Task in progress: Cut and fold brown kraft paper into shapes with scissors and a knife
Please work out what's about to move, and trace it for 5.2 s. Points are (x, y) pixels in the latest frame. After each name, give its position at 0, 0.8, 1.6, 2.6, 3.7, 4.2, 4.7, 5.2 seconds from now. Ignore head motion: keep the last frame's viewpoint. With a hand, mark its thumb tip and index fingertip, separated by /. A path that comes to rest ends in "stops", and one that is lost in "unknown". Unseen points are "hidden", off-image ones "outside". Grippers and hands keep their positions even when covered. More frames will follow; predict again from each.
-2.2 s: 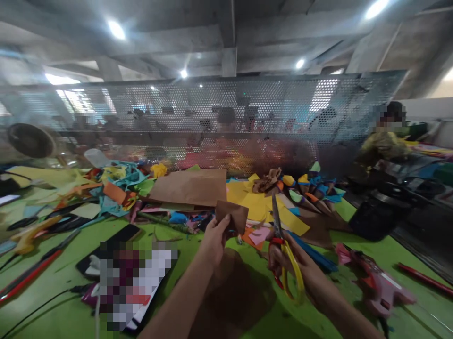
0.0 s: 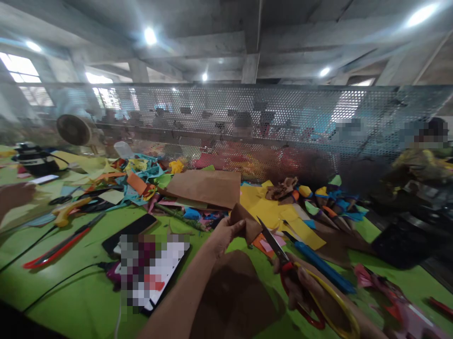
small folded brown paper: (246, 223) (254, 230) (258, 236) (262, 243) (267, 240) (255, 233) (256, 235) (271, 238)
left hand: (248, 222)/(249, 221) (255, 231)/(256, 231) (258, 237)/(258, 240) (263, 244)/(261, 248) (271, 244)/(267, 235) (255, 225)/(255, 223) (259, 229)/(257, 228) (264, 231)/(261, 221)
right hand: (291, 266)/(275, 270) (290, 267)/(281, 273) (288, 261)/(281, 273) (287, 259)/(281, 274) (282, 250)/(284, 251) (294, 242)/(296, 250) (293, 243)/(292, 236) (283, 249)/(288, 255)

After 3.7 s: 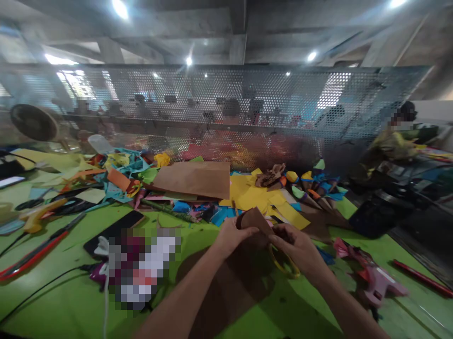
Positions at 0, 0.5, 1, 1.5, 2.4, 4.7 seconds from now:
scissors with yellow and red handles: (280, 254) (280, 250) (280, 250) (280, 250) (275, 246) (282, 248)
small folded brown paper: (256, 226) (244, 221) (246, 222) (260, 223) (241, 217) (240, 228)
left hand: (259, 230)/(256, 221) (243, 213)/(244, 211) (247, 216)/(246, 216) (252, 218)/(250, 208) (240, 210)/(241, 207) (239, 214)/(239, 210)
right hand: (270, 234)/(272, 235) (281, 225)/(283, 232) (280, 227)/(279, 220) (271, 233)/(276, 238) (289, 258)/(277, 239) (289, 245)/(278, 263)

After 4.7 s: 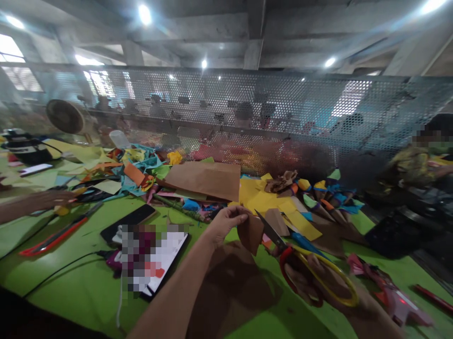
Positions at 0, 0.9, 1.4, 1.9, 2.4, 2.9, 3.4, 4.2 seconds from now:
small folded brown paper: (250, 232) (249, 231) (248, 232) (250, 236) (249, 243) (248, 246) (249, 247) (254, 225)
left hand: (251, 217)/(250, 214) (250, 225)/(249, 225) (250, 224)/(248, 226) (254, 231)/(252, 232) (256, 238)/(256, 236) stops
right hand: (302, 255)/(288, 272) (307, 258)/(280, 264) (299, 262)/(279, 264) (296, 264)/(277, 264) (302, 271)/(274, 256) unknown

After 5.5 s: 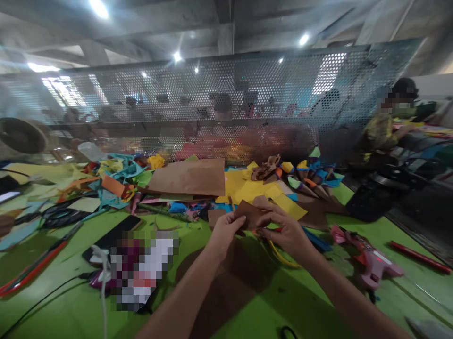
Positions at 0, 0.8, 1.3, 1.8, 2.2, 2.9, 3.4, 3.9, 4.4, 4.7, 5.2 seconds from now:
small folded brown paper: (251, 216) (257, 217) (263, 214) (260, 212) (256, 215) (257, 213) (260, 212) (265, 210) (257, 215) (254, 216) (252, 221)
left hand: (250, 217)/(250, 220) (257, 222)/(257, 213) (256, 222)/(254, 225) (250, 215)/(251, 224) (250, 217)/(251, 217) (250, 223)/(248, 217) (256, 222)/(259, 216) (262, 227)/(267, 218) (251, 220)/(253, 214) (244, 215)/(241, 204) (248, 219)/(242, 208)
right hand: (259, 227)/(259, 228) (261, 222)/(264, 216) (258, 225)/(258, 215) (260, 224)/(261, 222) (260, 227)/(260, 224) (258, 227)/(254, 226) (263, 221)/(264, 222) (270, 213)/(272, 216) (265, 219)/(262, 206) (265, 220)/(260, 214) (260, 229)/(255, 226)

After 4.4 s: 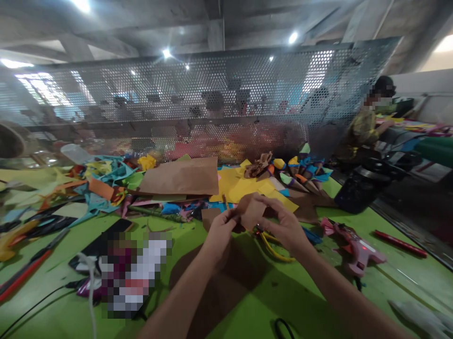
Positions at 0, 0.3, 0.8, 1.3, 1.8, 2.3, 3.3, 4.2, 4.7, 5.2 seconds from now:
left hand: (244, 217)/(246, 211) (237, 213)/(234, 202) (241, 216)/(236, 206) (245, 214)/(246, 209) (245, 218)/(245, 211) (248, 218)/(252, 206) unknown
right hand: (257, 216)/(255, 203) (257, 216)/(253, 211) (252, 225)/(248, 223) (256, 215)/(258, 216) (253, 218)/(254, 220) (257, 213)/(259, 217) (252, 220)/(254, 223) (257, 216)/(257, 220) (264, 210)/(264, 213) (263, 210)/(264, 213)

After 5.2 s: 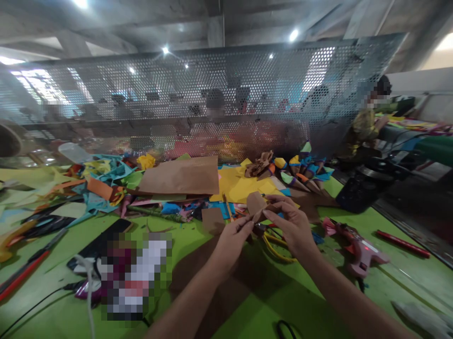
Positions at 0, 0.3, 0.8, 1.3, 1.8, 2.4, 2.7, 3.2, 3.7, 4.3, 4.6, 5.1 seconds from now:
small folded brown paper: (258, 216) (256, 218) (255, 217) (259, 217) (258, 218) (253, 218) (259, 216) (281, 199) (261, 209) (266, 203) (267, 206) (274, 218)
squarish brown paper piece: (212, 219) (212, 219) (212, 219) (212, 219) (212, 219) (212, 219) (212, 219) (214, 223) (216, 226) (217, 205) stops
large brown kraft paper sheet: (225, 285) (225, 285) (225, 285) (225, 285) (225, 285) (225, 285) (225, 285) (225, 285) (225, 285) (225, 285) (221, 285) (229, 260)
left hand: (255, 223)/(261, 217) (252, 226)/(256, 233) (252, 225)/(254, 235) (255, 230)/(258, 238) (249, 231)/(251, 240) (252, 226)/(256, 230) (253, 227)/(253, 236) (223, 211)/(223, 212) (212, 223)/(210, 212) (210, 208)/(203, 196) (209, 254)/(205, 238) (212, 239)/(207, 240)
right hand: (264, 211)/(266, 213) (263, 212)/(265, 216) (263, 212)/(263, 214) (267, 208)/(266, 212) (266, 210)/(265, 214) (259, 218)/(261, 209) (255, 221)/(254, 210) (277, 199)/(276, 194) (262, 208)/(264, 208) (263, 208)/(263, 192) (261, 212)/(258, 200) (263, 227)/(260, 211)

